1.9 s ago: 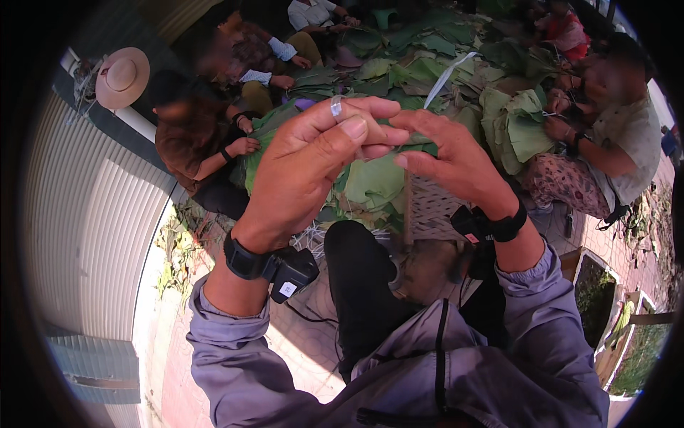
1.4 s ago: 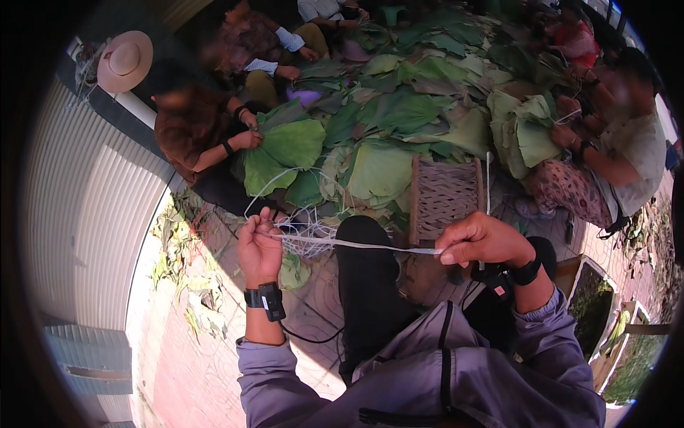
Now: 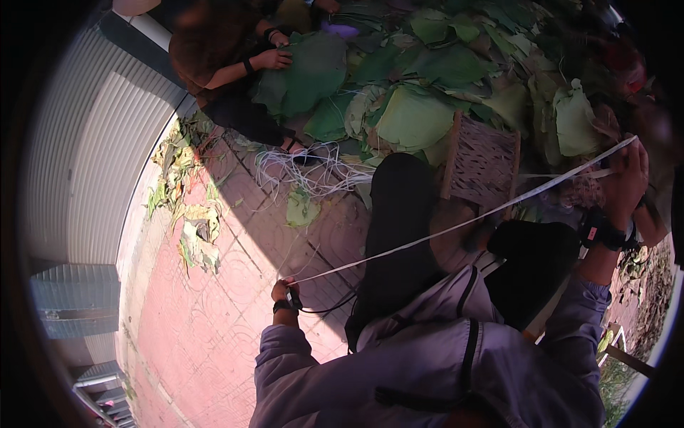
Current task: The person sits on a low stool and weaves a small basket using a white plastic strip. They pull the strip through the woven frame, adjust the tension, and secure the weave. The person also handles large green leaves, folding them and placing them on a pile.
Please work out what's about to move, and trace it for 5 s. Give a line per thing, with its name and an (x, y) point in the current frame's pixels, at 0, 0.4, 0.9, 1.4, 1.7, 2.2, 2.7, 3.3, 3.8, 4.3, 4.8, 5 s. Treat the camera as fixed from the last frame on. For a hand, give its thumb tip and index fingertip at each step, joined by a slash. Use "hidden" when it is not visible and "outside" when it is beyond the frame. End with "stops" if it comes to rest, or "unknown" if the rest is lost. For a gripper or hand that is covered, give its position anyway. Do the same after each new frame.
white plastic strip: (460, 226) (448, 236) (443, 238) (447, 244) (487, 200) (512, 176) (538, 195) (514, 206) (520, 184) (534, 139) (545, 108) (541, 105)
left hand: (286, 281)/(286, 284) (279, 273)/(281, 274) (273, 272)/(275, 270) (264, 271)/(270, 274) (272, 279)/(272, 283) (344, 199)/(338, 178) (476, 183)/(488, 190) (479, 213)/(484, 214) (468, 228)/(471, 234) (462, 233)/(467, 237) (465, 239)/(467, 242) (466, 238)/(468, 242)
right hand: (636, 142)/(630, 134) (638, 161)/(643, 145) (639, 165)/(645, 154) (647, 165)/(649, 163) (659, 172)/(658, 169) (647, 147)/(642, 140) (522, 199)/(514, 205) (478, 220)/(463, 222) (507, 138)/(499, 133) (546, 64)/(540, 55) (562, 19)/(556, 13) (557, 11)/(551, 3)

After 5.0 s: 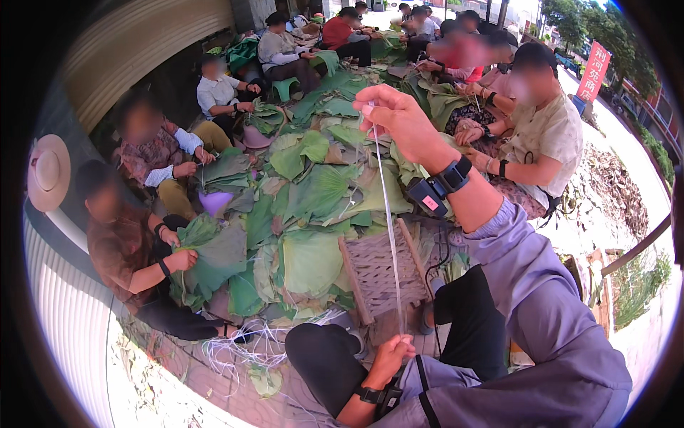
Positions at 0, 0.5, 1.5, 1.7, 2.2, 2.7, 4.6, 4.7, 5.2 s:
white plastic strip: (389, 225) (381, 239) (386, 301) (399, 298) (382, 267) stops
left hand: (407, 340)/(412, 339) (404, 341)/(409, 340) (405, 331)/(409, 331) (413, 325)/(415, 325) (408, 343)/(400, 339) (408, 311)/(405, 308) (347, 236)/(340, 231) (365, 232)/(362, 231) (423, 360)/(421, 364)
right hand: (364, 108)/(358, 101) (366, 177)/(362, 165) (414, 269)/(412, 271) (433, 252)/(429, 255) (448, 244)/(444, 246) (447, 247)/(443, 249) (421, 250)/(421, 242) (422, 249)/(422, 242) (424, 231)/(425, 227)

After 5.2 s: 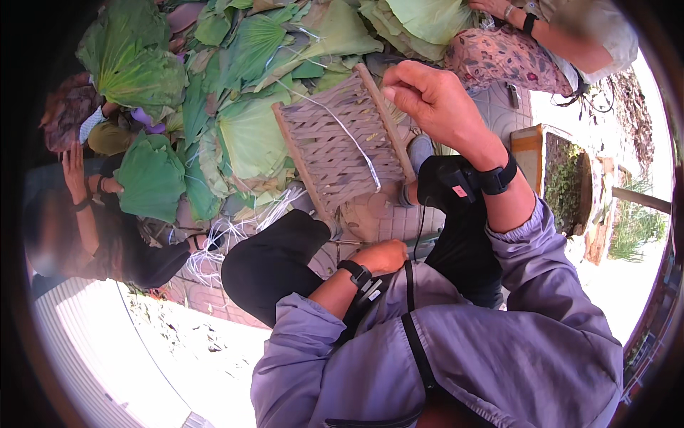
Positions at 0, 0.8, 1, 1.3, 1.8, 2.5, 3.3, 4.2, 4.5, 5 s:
white plastic strip: (342, 126) (342, 126) (342, 126) (342, 126) (342, 126) (339, 132) (350, 158) (337, 139) stops
left hand: (403, 256)/(400, 258) (401, 287)/(401, 290) (398, 282)/(395, 285) (387, 270)/(387, 270) (308, 128)/(315, 125) (318, 111)/(318, 100) (336, 154)/(345, 149) (333, 119)/(323, 109) (334, 128)/(328, 113) (338, 135)/(333, 121)
right hand: (391, 94)/(393, 86) (387, 108)/(387, 95) (375, 90)/(376, 79) (369, 103)/(371, 91) (380, 90)/(385, 82) (386, 105)/(387, 94) (384, 118)/(387, 109) (394, 114)/(399, 104) (393, 115)/(397, 104) (388, 87)/(396, 79)

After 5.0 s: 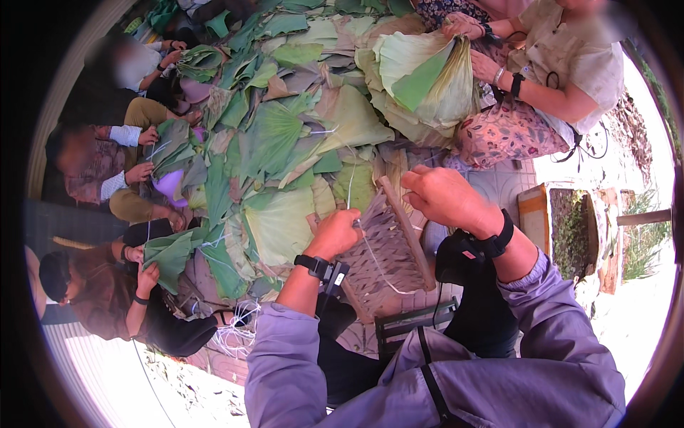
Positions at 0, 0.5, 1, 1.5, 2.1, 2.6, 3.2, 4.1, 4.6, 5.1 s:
white plastic strip: (364, 239) (368, 238) (360, 226) (374, 243) stops
left hand: (363, 234)/(358, 219) (367, 237)/(361, 223) (367, 239)/(361, 229) (368, 235)/(363, 223) (349, 208)/(336, 190) (327, 199)/(315, 191) (264, 208)/(257, 203) (160, 276)/(169, 253) (210, 370)/(213, 360) (362, 413)/(359, 404)
right hand: (409, 198)/(415, 188) (358, 162)/(367, 171) (350, 167)/(354, 174) (402, 198)/(404, 200) (402, 174)/(406, 173) (402, 220)/(394, 201) (425, 197)/(422, 177) (341, 373)/(318, 354) outside/(343, 427) outside

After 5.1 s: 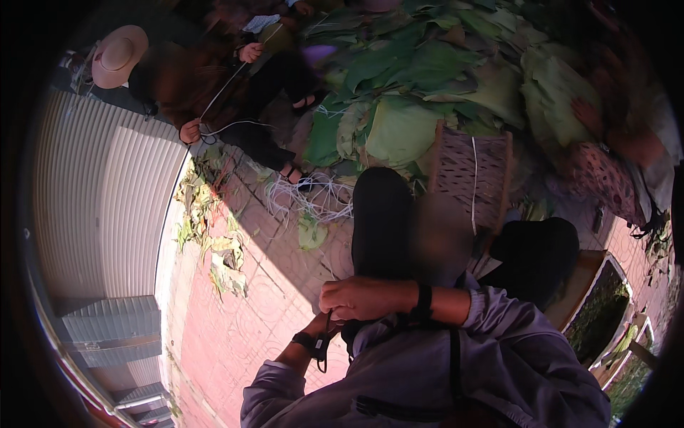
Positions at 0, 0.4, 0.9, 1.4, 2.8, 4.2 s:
left hand: (347, 320)/(351, 312) (339, 325)/(341, 325) (342, 349)/(344, 353) (327, 363)/(330, 368) (262, 375)/(264, 382) (429, 109)/(419, 105)
right hand: (337, 317)/(333, 312) (366, 296)/(360, 283) (432, 234)/(431, 222) (457, 234)/(457, 222) (456, 226)/(462, 219) (524, 163)/(527, 155)

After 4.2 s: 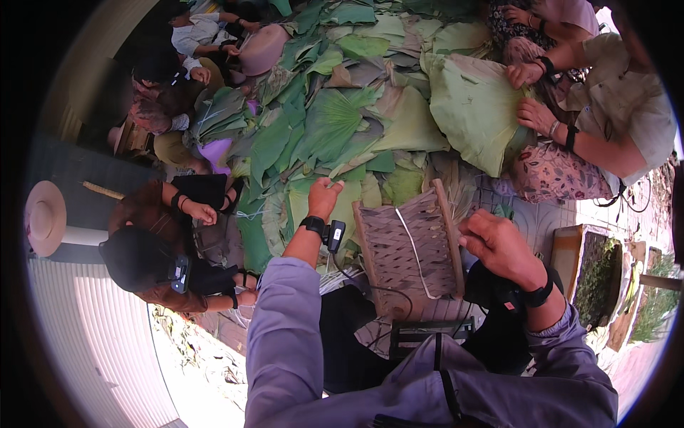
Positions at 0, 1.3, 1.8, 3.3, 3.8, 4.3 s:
bundle of large green leaves: (328, 125) (328, 125) (333, 127) (314, 135) (317, 170) (356, 206)
left hand: (344, 183)/(332, 180) (332, 170)/(333, 163) (359, 164)/(342, 144) (271, 162)/(273, 161) (287, 207)/(286, 193) (351, 247)/(352, 214)
right hand: (466, 243)/(467, 230) (472, 248)/(474, 234) (467, 250)/(468, 235) (447, 249)/(454, 240) (420, 233)/(425, 212) (374, 267)/(372, 208)

